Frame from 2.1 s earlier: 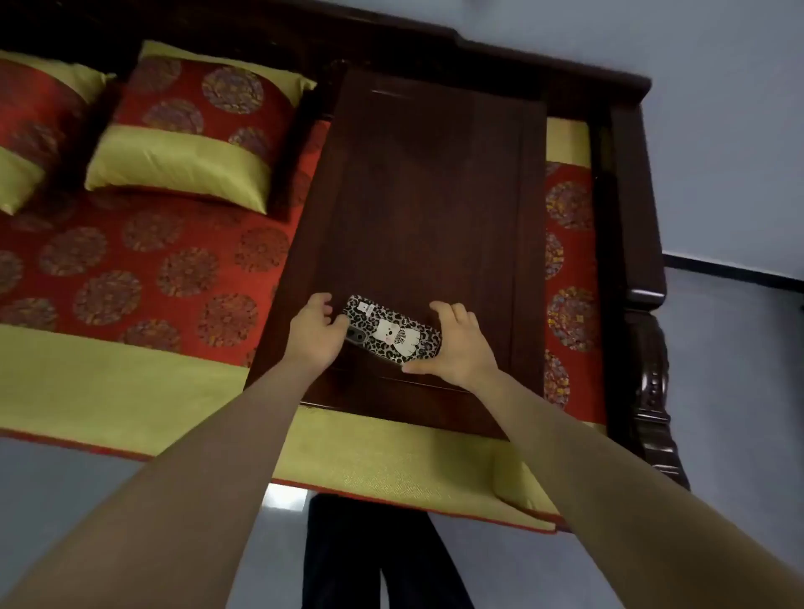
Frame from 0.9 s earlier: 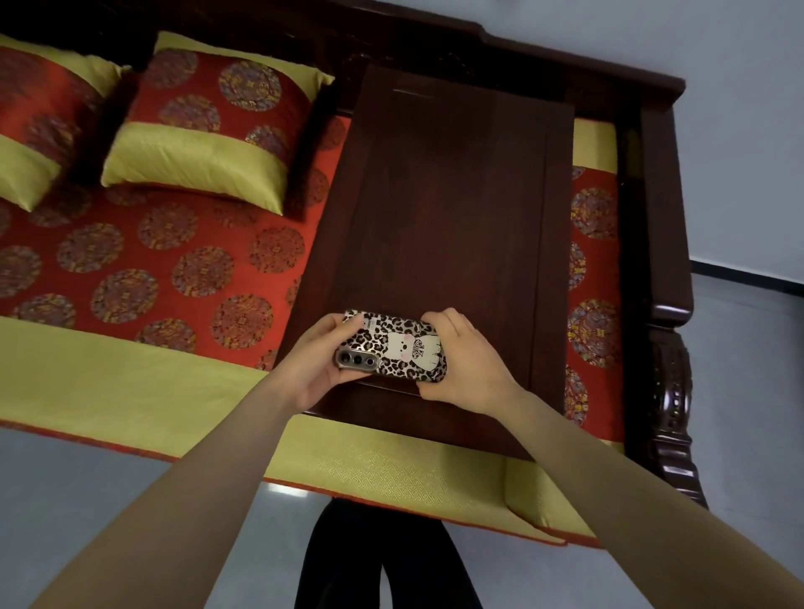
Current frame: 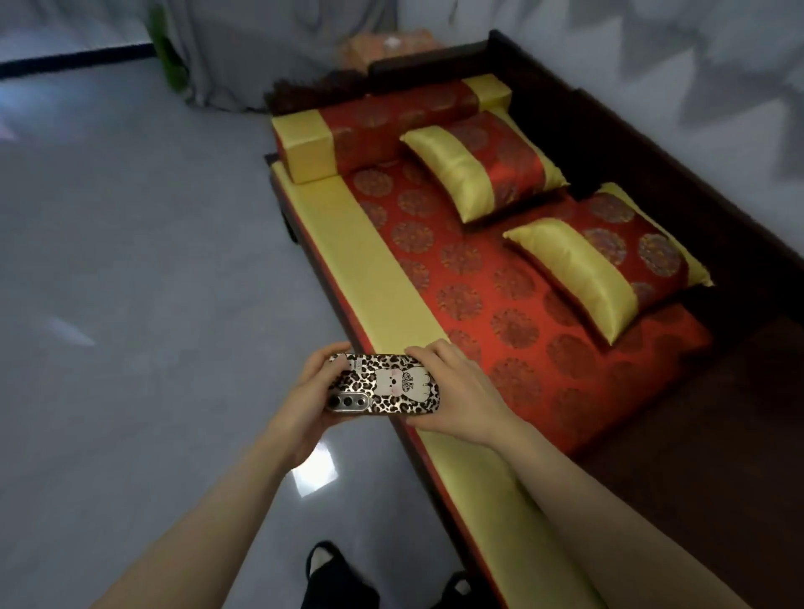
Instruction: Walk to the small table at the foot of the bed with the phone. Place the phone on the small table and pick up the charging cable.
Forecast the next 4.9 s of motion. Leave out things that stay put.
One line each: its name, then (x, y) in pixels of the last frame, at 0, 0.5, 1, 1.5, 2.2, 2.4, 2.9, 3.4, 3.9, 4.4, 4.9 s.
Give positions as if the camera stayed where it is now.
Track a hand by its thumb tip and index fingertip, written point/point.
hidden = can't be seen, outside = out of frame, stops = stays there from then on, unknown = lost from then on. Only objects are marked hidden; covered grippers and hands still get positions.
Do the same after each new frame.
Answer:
phone in leopard-print case: (383, 384) (236, 286) (156, 163) (115, 63) outside outside outside outside (403, 13) (398, 32) (389, 23)
left hand: (350, 362)/(357, 350) (190, 268)/(209, 269) (106, 145)/(132, 151) (74, 48)/(96, 55) outside outside outside outside (401, 4)/(404, 19) (400, 24)/(404, 34) (391, 12)/(392, 24)
right hand: (408, 419)/(405, 350) (256, 312)/(250, 254) (179, 178)/(168, 138) (132, 76)/(130, 44) outside outside outside outside (393, 6)/(413, 17) (407, 28)/(417, 26) (394, 34)/(398, 36)

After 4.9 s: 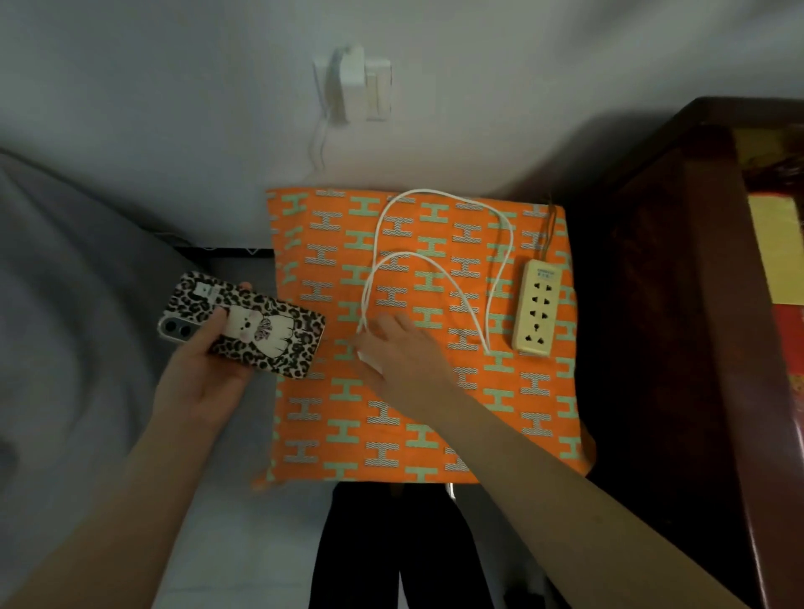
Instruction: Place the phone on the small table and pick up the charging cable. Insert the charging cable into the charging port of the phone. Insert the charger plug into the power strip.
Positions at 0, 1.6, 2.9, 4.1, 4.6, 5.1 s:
phone in leopard-print case: (244, 325) (348, 316) (325, 281) (360, 299) stops
white charger with cable: (369, 352) (397, 381) (551, 455) (568, 317) (549, 317) (546, 311)
cream power strip: (538, 308) (538, 308) (538, 308) hidden (507, 300) (510, 298)
left hand: (220, 309)/(234, 304) (331, 293)/(354, 292) (326, 250)/(289, 253) unknown
right hand: (358, 361)/(354, 343) (415, 335)/(416, 342) (541, 484)/(513, 422) (565, 317)/(590, 306) (544, 316)/(563, 299) (539, 309)/(547, 300)

